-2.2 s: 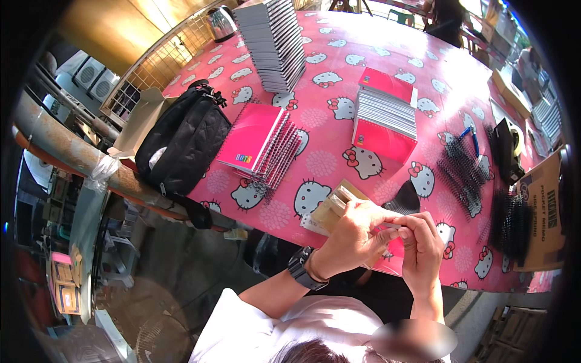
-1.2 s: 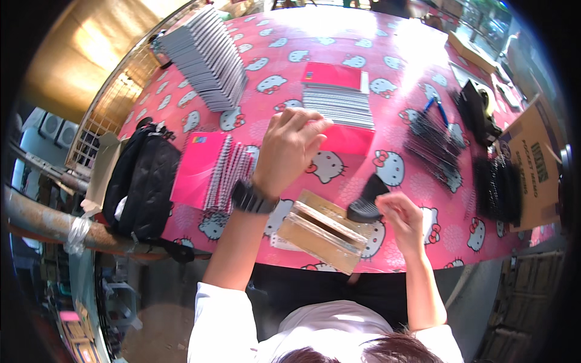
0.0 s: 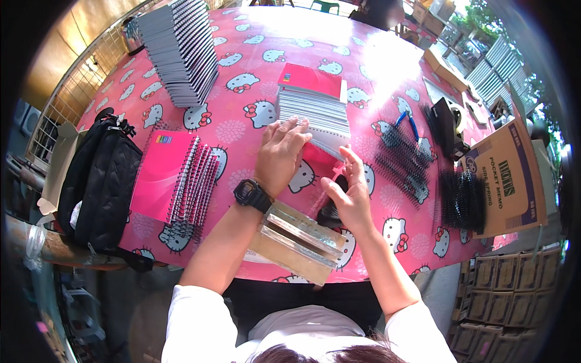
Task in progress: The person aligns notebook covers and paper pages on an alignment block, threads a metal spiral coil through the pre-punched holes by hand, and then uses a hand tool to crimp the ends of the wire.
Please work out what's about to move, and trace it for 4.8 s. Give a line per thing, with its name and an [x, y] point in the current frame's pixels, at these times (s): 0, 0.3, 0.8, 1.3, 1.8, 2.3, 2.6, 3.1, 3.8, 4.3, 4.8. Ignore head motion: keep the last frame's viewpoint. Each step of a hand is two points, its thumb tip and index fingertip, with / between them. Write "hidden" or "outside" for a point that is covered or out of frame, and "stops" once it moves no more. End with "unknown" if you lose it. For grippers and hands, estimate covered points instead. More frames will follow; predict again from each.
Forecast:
pink notebook with punched pages: [313, 156] [315, 156] [314, 157] [317, 156] [316, 151] [317, 150] [330, 234] [304, 244] [313, 245] [311, 230] [310, 231]
black spiral coil: hidden hidden hidden hidden hidden hidden hidden hidden [417, 170] [371, 242] [371, 243]
right hand: [320, 181]/[341, 147] [327, 180]/[351, 147] [315, 192]/[341, 152] [321, 177]/[350, 141] [327, 181]/[346, 149] [341, 161]/[346, 152] [347, 253]/[353, 239] [343, 261]/[339, 231] [420, 166]/[417, 153] [367, 249]/[365, 235] [371, 249]/[367, 242]

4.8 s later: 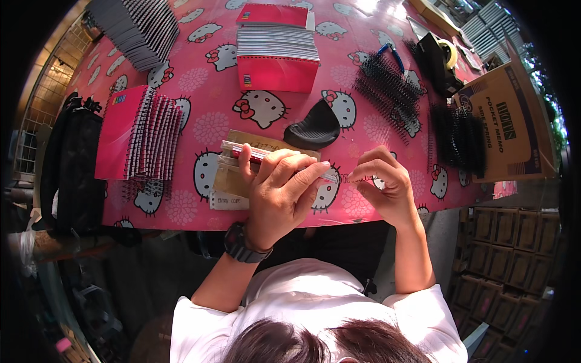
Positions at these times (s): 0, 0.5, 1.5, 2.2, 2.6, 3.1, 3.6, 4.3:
pink notebook with punched pages: [281, 167] [288, 178] [283, 173] [276, 171] [267, 160] [277, 167] [273, 164] [289, 168]
black spiral coil: [357, 178] [357, 201] [355, 211] [340, 202] [334, 198] [314, 182] [304, 177] [303, 174]
black rubber hand tool: [313, 127] [313, 127] [348, 157] [334, 151] [301, 163] [291, 135] [316, 143] [335, 134]
left hand: [318, 180]/[326, 167] [325, 199]/[331, 188] [325, 198]/[320, 187] [273, 177]/[234, 132] [261, 171]/[241, 135] [265, 170]/[241, 134] [252, 161]/[234, 131] [262, 159]/[257, 136]
right hand: [358, 186]/[350, 176] [346, 203]/[331, 179] [372, 177]/[340, 152] [342, 175]/[333, 141] [320, 179]/[308, 146] [296, 157]/[295, 131] [325, 165]/[310, 134] [342, 159]/[352, 128]

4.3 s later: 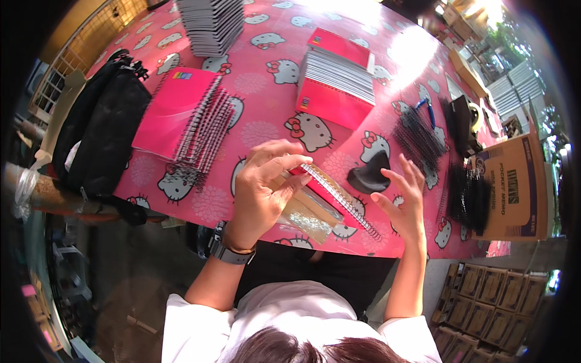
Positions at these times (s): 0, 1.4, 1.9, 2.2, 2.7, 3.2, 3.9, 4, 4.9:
pink notebook with punched pages: [327, 193] [331, 199] [126, 73] [168, 108] stops
black spiral coil: [342, 201] hidden [107, 42] [146, 101] [146, 101] [146, 101] [146, 101] [146, 101] hidden
taped cardboard alignment block: [306, 200] [306, 200] [306, 200] [306, 200] [313, 207] [323, 208] stops
left hand: [305, 179]/[307, 157] [344, 192]/[342, 171] [76, 101]/[78, 90] [151, 124]/[131, 119] [285, 116]/[290, 81] [321, 107]/[333, 90] stops
right hand: [369, 194]/[383, 169] [342, 200]/[354, 176] [391, 193]/[391, 184] [374, 201]/[379, 189] [342, 223]/[348, 191] [356, 136]/[362, 119] [334, 132]/[362, 110] [335, 130]/[364, 107] [347, 131]/[352, 119]

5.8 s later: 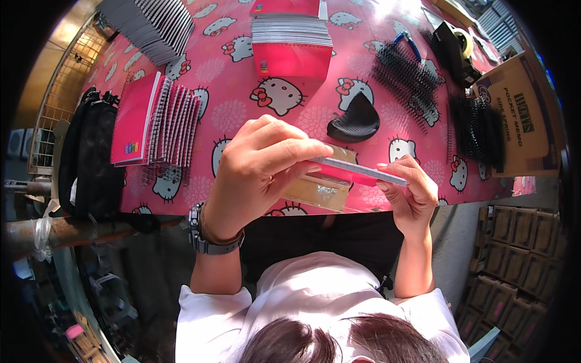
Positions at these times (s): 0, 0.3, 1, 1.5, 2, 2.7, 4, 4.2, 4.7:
pink notebook with punched pages: [350, 172] [352, 177] [293, 159] [320, 160] [325, 158] [279, 170] [280, 170] [280, 171] [281, 178]
black spiral coil: hidden hidden hidden hidden [381, 177] [370, 176] [352, 187] [354, 185] [357, 192]
left hand: [313, 165]/[324, 148] [313, 169]/[323, 154] [274, 155]/[266, 127] [283, 139]/[284, 118] [285, 135]/[289, 140] [318, 181]/[320, 164] [314, 184]/[313, 182] [319, 180]/[315, 176] [325, 194]/[327, 182]
right hand: [374, 180]/[379, 165] [375, 189]/[379, 173] [335, 159]/[327, 148] [381, 103]/[388, 99] [359, 183]/[356, 152] [359, 180]/[351, 165] [351, 194]/[335, 178] [350, 187]/[337, 170] [350, 180]/[344, 141]

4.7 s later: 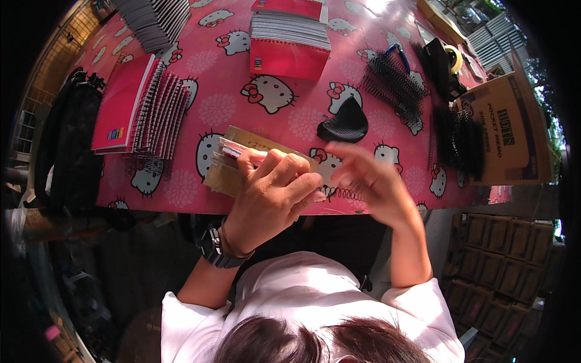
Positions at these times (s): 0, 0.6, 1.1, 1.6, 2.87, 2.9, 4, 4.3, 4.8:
pink notebook with punched pages: [277, 175] [278, 174] [275, 167] [277, 165] [277, 160] [274, 157] [280, 168] [278, 167] [303, 166]
black spiral coil: [347, 194] [350, 197] [342, 198] [343, 195] [303, 170] [299, 166] hidden hidden [327, 166]
black rubber hand tool: [344, 123] [353, 133] [351, 155] [332, 150] [290, 127] [292, 118] [310, 119] stops
left hand: [315, 195]/[318, 183] [320, 195]/[320, 182] [316, 191]/[317, 183] [277, 183]/[273, 149] [254, 159]/[237, 126] [255, 158]/[237, 127] [296, 173]/[293, 163] [302, 165]/[291, 156] [251, 147]/[249, 134]
right hand: [339, 182]/[336, 144] [346, 167]/[349, 122] [381, 183]/[344, 153] [342, 195]/[330, 150] [292, 153]/[291, 122] [292, 153]/[290, 122] [301, 170]/[310, 160] [305, 173]/[311, 147] [390, 139]/[392, 132]

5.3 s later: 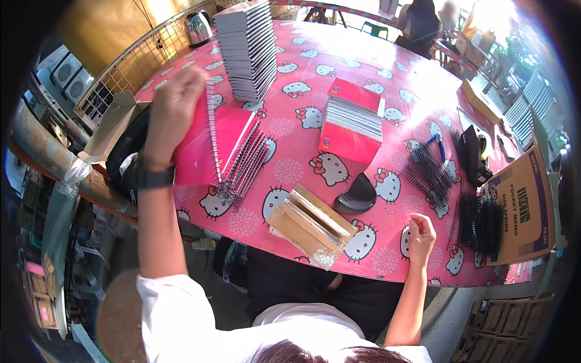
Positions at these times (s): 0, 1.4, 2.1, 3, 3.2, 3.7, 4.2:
pink notebook with punched pages: [196, 145] [221, 139] stops
pink notebook with punched pages: [350, 144] [350, 144] [350, 144] [350, 144] [355, 148] [355, 149] [334, 201]
black spiral coil: [213, 136] [238, 149] stops
black rubber hand tool: [356, 196] [386, 202] [390, 199] [398, 198] stops
left hand: [204, 78]/[208, 86] [296, 167]/[288, 147] [339, 142]/[353, 130] [342, 143]/[353, 133] [341, 143]/[351, 132] [341, 143]/[352, 131] [315, 183]/[322, 172]
right hand: [412, 220]/[413, 216] [399, 199]/[403, 188] [401, 198]/[407, 187] [371, 167]/[375, 140] [370, 172]/[372, 142] [370, 168]/[372, 148] [359, 228]/[364, 219]

